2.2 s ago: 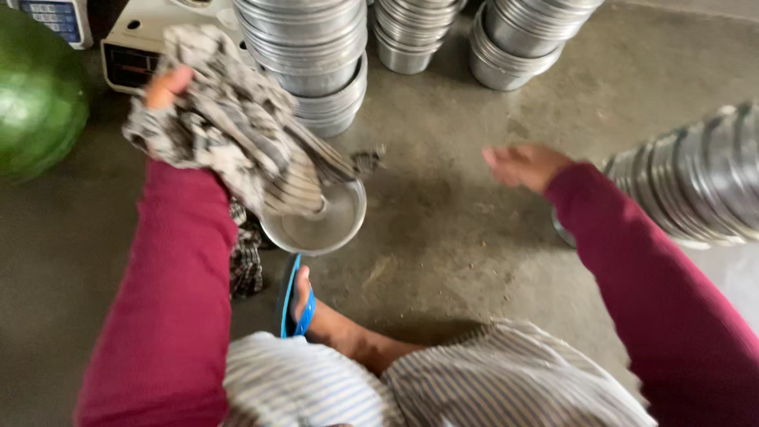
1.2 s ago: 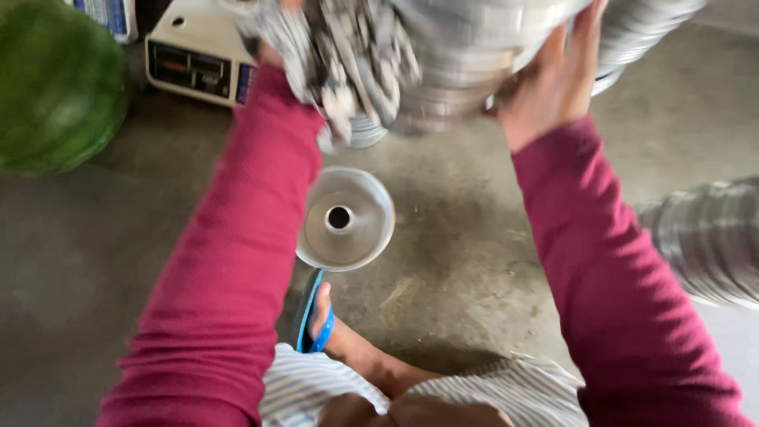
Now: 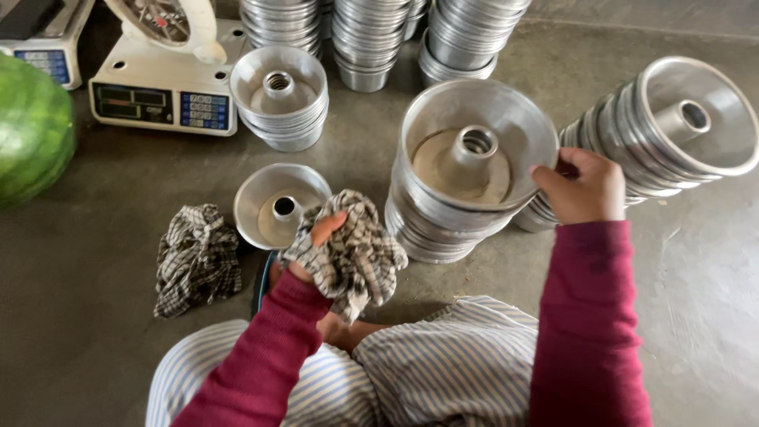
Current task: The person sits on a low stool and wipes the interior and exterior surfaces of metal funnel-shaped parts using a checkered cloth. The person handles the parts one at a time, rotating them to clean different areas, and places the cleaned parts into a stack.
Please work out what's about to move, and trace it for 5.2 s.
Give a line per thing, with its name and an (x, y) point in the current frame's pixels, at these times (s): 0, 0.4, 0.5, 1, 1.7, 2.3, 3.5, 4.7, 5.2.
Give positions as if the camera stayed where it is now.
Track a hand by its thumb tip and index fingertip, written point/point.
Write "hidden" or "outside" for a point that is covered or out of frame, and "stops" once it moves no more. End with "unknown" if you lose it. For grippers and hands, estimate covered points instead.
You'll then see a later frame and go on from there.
checkered cloth: (352, 251) (351, 256) (347, 247) (365, 154) (369, 185) (377, 192) (369, 202) (375, 200) (383, 199)
metal tube pan: (477, 147) (473, 155) (475, 156) (483, 151) (483, 149) (484, 151) (495, 150) (491, 158) (500, 152)
left hand: (340, 212)/(360, 212) (341, 221)/(356, 223) (347, 207)/(362, 210) (411, 148)/(402, 139) (408, 192)/(408, 160) (426, 197)/(415, 166) (426, 220)/(416, 160) (427, 208)/(400, 147) (418, 191)/(384, 148)
right hand: (544, 168)/(550, 161) (549, 177)/(555, 161) (551, 178)/(553, 159) (536, 176)/(537, 170) (456, 222)/(479, 186) (435, 208)/(471, 214) (566, 180)/(569, 138) (464, 233)/(497, 222) (453, 211)/(480, 221)

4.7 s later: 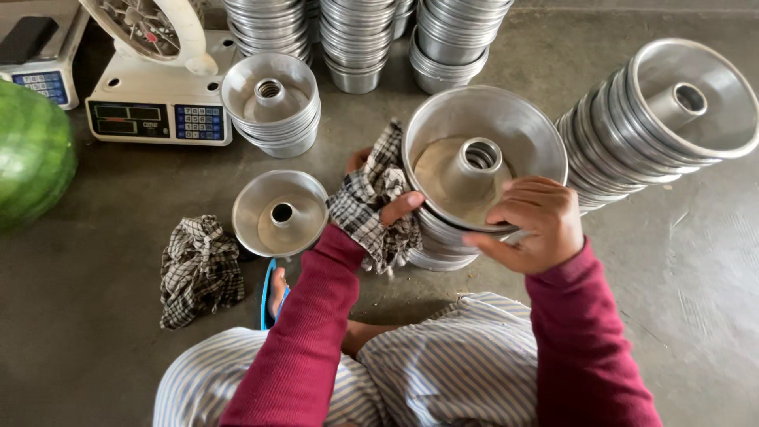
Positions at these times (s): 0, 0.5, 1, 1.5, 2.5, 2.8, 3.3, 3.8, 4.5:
checkered cloth: (374, 204) (382, 202) (384, 214) (388, 213) (376, 242) (354, 223) (362, 224) (389, 201) (381, 209)
metal tube pan: (484, 159) (493, 151) (489, 152) (488, 152) (522, 125) (733, 280) (645, 292) stops
metal tube pan: hidden hidden hidden hidden hidden (477, 162) (477, 162) (482, 158) (523, 128)
left hand: (426, 210)/(397, 149) (417, 193)/(381, 151) (422, 190)/(412, 154) (413, 183)/(413, 171) (397, 184)/(396, 172) (347, 180)/(363, 163) (351, 174)/(375, 165) (417, 159)/(403, 172) (385, 154)/(410, 157)
right hand: (462, 235)/(496, 223) (450, 213)/(479, 221) (443, 215)/(469, 195) (445, 214)/(476, 222) (490, 231)/(493, 228) (671, 203)/(677, 190) (595, 247)/(613, 246) (537, 173)/(555, 163) (580, 178)/(628, 136)

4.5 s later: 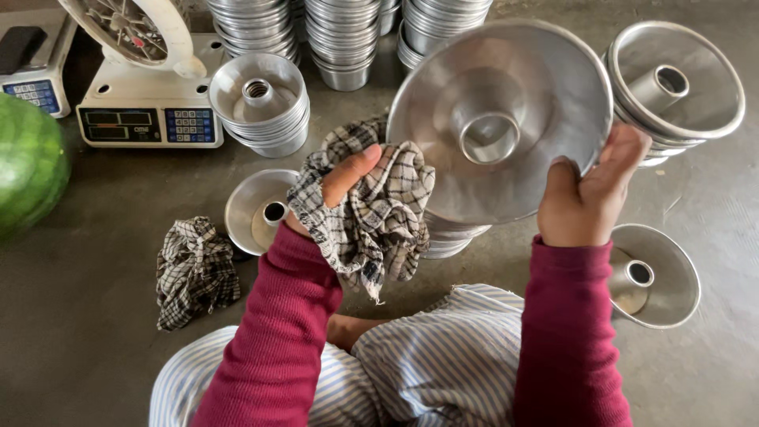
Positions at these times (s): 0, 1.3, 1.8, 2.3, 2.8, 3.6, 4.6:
checkered cloth: (365, 208) (332, 269) (326, 265) (256, 258) (226, 278) (258, 293) (262, 318)
second checkered cloth: hidden hidden hidden (350, 308) (343, 295) (332, 245) (348, 276)
metal tube pan: (498, 122) (497, 168) (501, 128) (321, 147) (199, 153) (295, 217) (310, 266)
left hand: (366, 153)/(392, 155) (317, 218)/(333, 214) (317, 215)/(341, 211) (284, 210)/(310, 199) (150, 206)/(183, 182) (270, 231)/(301, 206) (275, 285)/(311, 249)
right hand: (561, 170)/(605, 126) (569, 171)/(586, 181) (561, 178)/(586, 151) (395, 179)/(396, 140) (330, 284)/(348, 239) (350, 275)/(342, 231) (311, 300)/(307, 271)

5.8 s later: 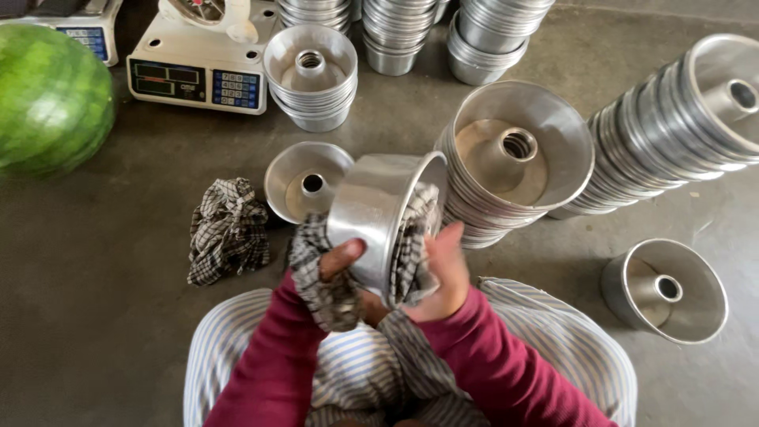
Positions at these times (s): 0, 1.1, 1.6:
checkered cloth: (320, 275) (361, 199) (400, 173)
second checkered cloth: (415, 243) (671, 245) (583, 202)
metal tube pan: (385, 225) (673, 269) (673, 269)
left hand: (341, 238)/(378, 224) (389, 148)/(392, 170) (439, 157)/(424, 141)
right hand: (360, 284)/(359, 265) (692, 223)/(693, 246) (574, 174)/(588, 164)

